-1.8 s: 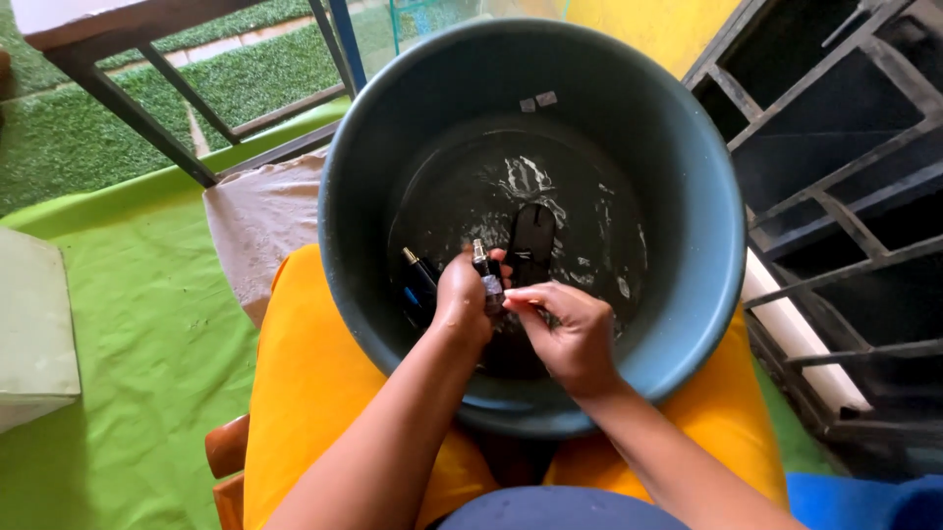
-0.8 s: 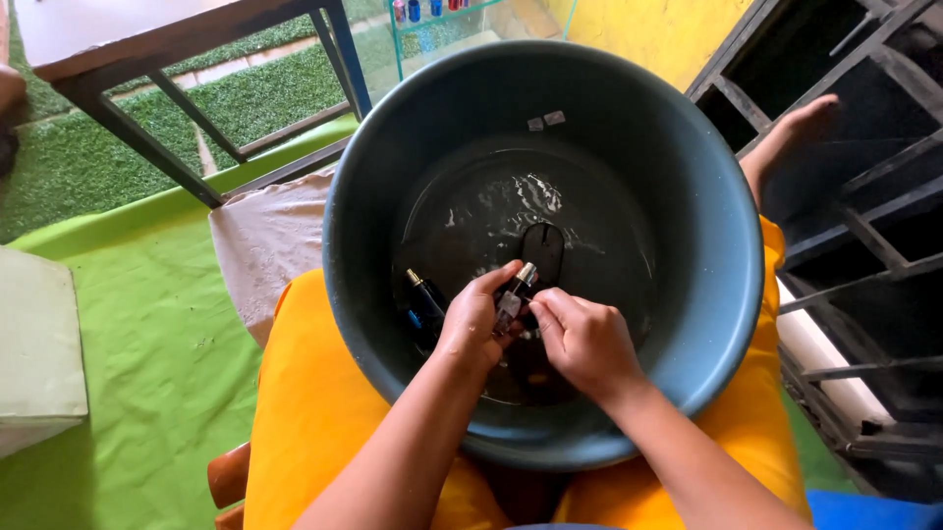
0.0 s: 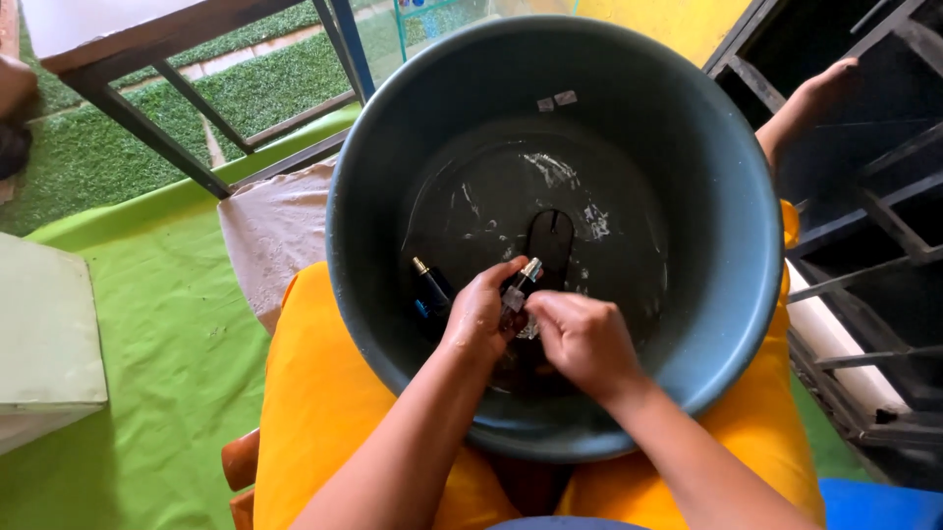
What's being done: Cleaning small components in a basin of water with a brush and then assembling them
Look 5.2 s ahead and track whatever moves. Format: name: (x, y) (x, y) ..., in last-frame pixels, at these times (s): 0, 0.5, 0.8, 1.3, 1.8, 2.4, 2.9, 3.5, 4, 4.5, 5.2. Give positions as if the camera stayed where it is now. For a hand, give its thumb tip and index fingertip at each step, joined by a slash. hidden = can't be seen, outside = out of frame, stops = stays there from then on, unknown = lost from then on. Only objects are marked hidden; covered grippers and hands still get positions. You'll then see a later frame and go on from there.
right hand: (530, 310)/(524, 312) (530, 308)/(527, 310) (524, 321)/(524, 324) (529, 314)/(527, 316) (532, 309)/(530, 313) (522, 311)/(522, 314) (530, 313)/(530, 316) (519, 328)/(521, 329) (523, 313)/(526, 318) (527, 306)/(529, 314) (574, 267)/(569, 263)

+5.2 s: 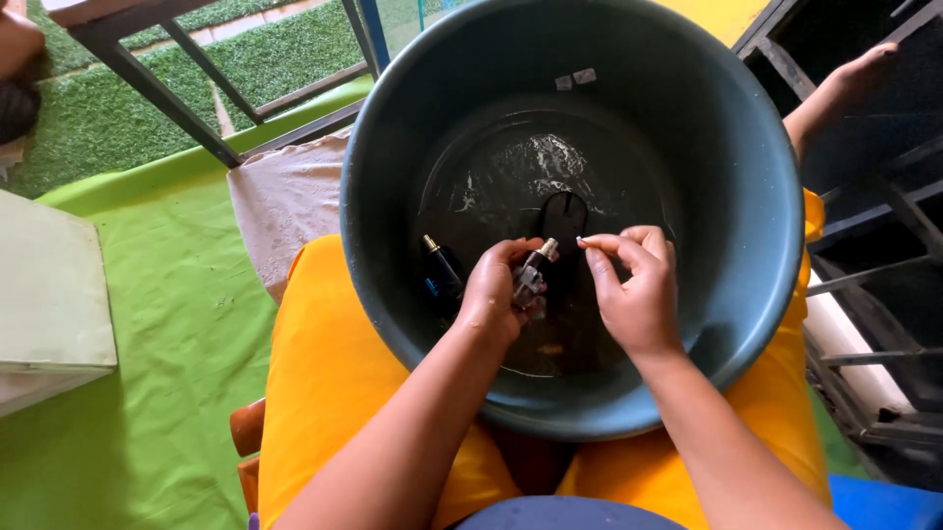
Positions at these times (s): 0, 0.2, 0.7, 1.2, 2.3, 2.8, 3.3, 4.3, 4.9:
thin small scraping pick: (581, 241) (567, 266) hidden hidden (532, 295) (543, 281) (540, 286) stops
right hand: (592, 250)/(587, 246) (581, 251)/(581, 250) (550, 274)/(554, 277) (562, 268)/(564, 273) (541, 300)/(550, 312) (550, 286)/(556, 301) (546, 292)/(553, 307) (553, 290)/(559, 301) (547, 296)/(555, 306)

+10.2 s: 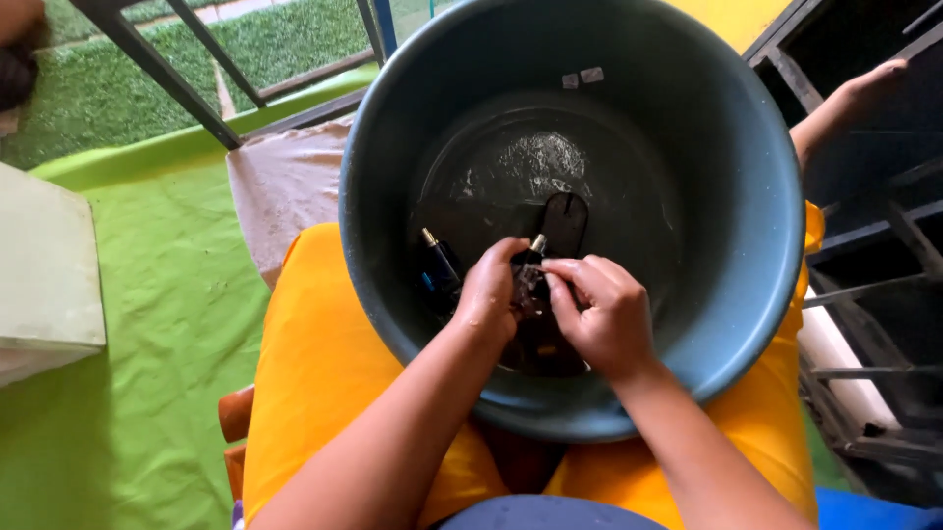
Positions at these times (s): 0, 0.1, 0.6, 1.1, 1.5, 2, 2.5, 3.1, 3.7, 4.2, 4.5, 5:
small dark spray bottle with worn label: (530, 272) (529, 271) (537, 277) (544, 275) (542, 271) (537, 268) (518, 264) (518, 263) (529, 229) (537, 243) (538, 247) (536, 263)
black scrub brush with blue bristles: (563, 233) (563, 233) (563, 233) (563, 233) (563, 233) (563, 233) (563, 233) (550, 227) (554, 247) (555, 263) (544, 267) (548, 257)
thin small scraping pick: hidden hidden hidden hidden hidden hidden (621, 220) (589, 231) (557, 243) (560, 258) hidden hidden
left hand: (530, 242)/(529, 256) (528, 243)/(528, 255) (547, 253)/(538, 241) (546, 240)/(546, 245) (542, 243)/(544, 249) (527, 243)/(541, 243) (504, 245)/(518, 236) (506, 238)/(515, 235) (521, 217)/(528, 224) (526, 236)/(525, 226) (522, 239)/(524, 226) (511, 252)/(519, 247)
right hand: (550, 274)/(545, 272) (564, 264)/(548, 257) (569, 259)/(559, 258) (559, 267)/(553, 268) (538, 286)/(530, 289) (556, 278)/(559, 276) (617, 246)/(624, 236) (548, 284)/(568, 234) (569, 299)/(560, 242) (572, 309)/(562, 258) (573, 320)/(564, 261) (584, 306)/(570, 250)

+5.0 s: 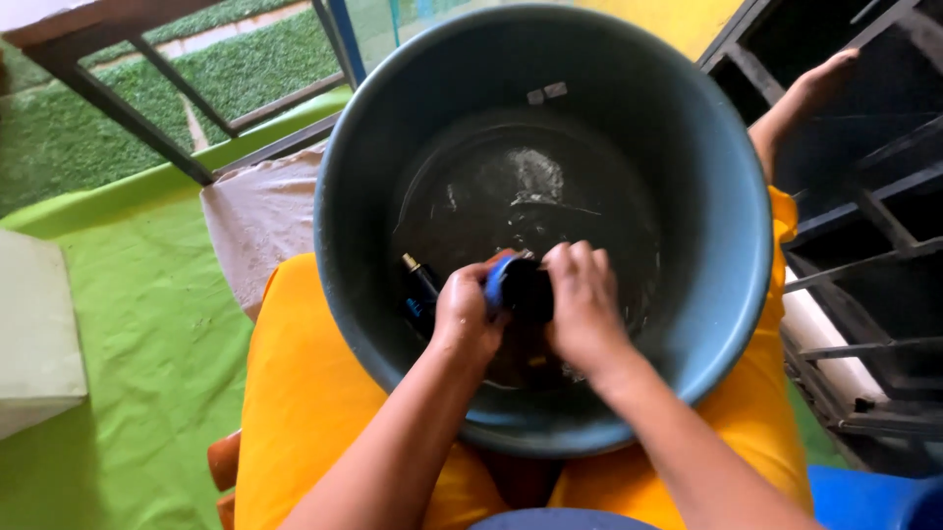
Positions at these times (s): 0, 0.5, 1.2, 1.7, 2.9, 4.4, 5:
black scrub brush with blue bristles: (520, 290) (557, 261) (560, 243) (517, 248) stops
left hand: (493, 270)/(501, 264) (515, 261)/(526, 251) (497, 256)/(529, 246) (526, 253)/(529, 242) (487, 247)/(511, 262) (490, 253)/(504, 254) (489, 254)/(507, 254)
right hand: (569, 317)/(550, 263) (594, 293)/(592, 247) (559, 216)/(557, 240) (606, 206)/(588, 205) (551, 263)/(549, 247) (494, 301)/(502, 301) (504, 292)/(514, 294)

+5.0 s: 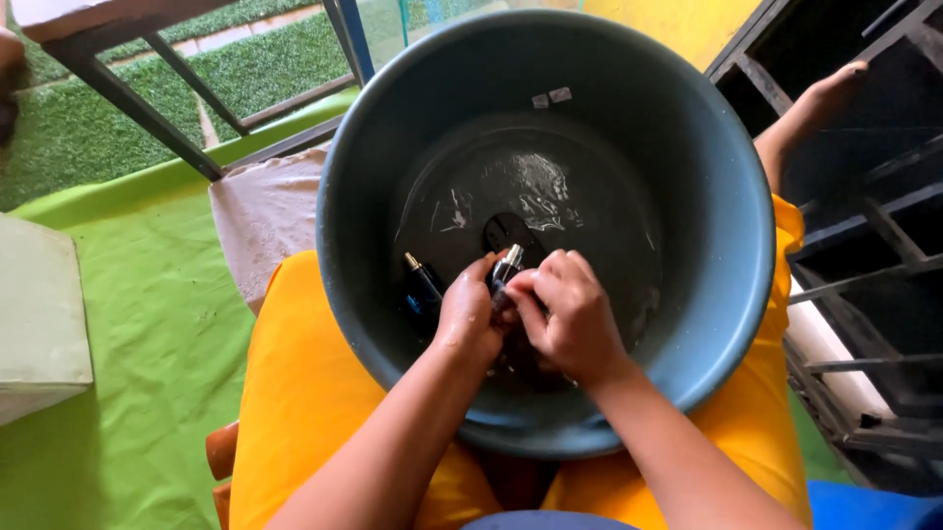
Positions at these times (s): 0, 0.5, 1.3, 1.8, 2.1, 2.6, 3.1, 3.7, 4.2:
small dark spray bottle with worn label: (504, 275) (498, 279) (503, 276) (518, 291) (519, 292) (515, 280) (507, 276) (501, 274) (518, 273)
thin small scraping pick: hidden hidden hidden hidden (534, 295) (532, 270) (534, 276) (536, 283) (520, 286)
left hand: (491, 253)/(510, 254) (485, 254)/(502, 257) (489, 254)/(505, 255) (512, 263)/(531, 268) (511, 264)/(529, 268) (511, 265)/(521, 264) (497, 249)/(520, 258) (491, 256)/(508, 260) (510, 249)/(531, 259)
right hand: (505, 291)/(515, 293) (511, 284)/(527, 295) (501, 296)/(516, 307) (522, 279)/(553, 306) (547, 259)/(566, 297) (542, 272)/(551, 261) (524, 302)/(519, 303) (541, 298)/(538, 289) (530, 291)/(536, 284)

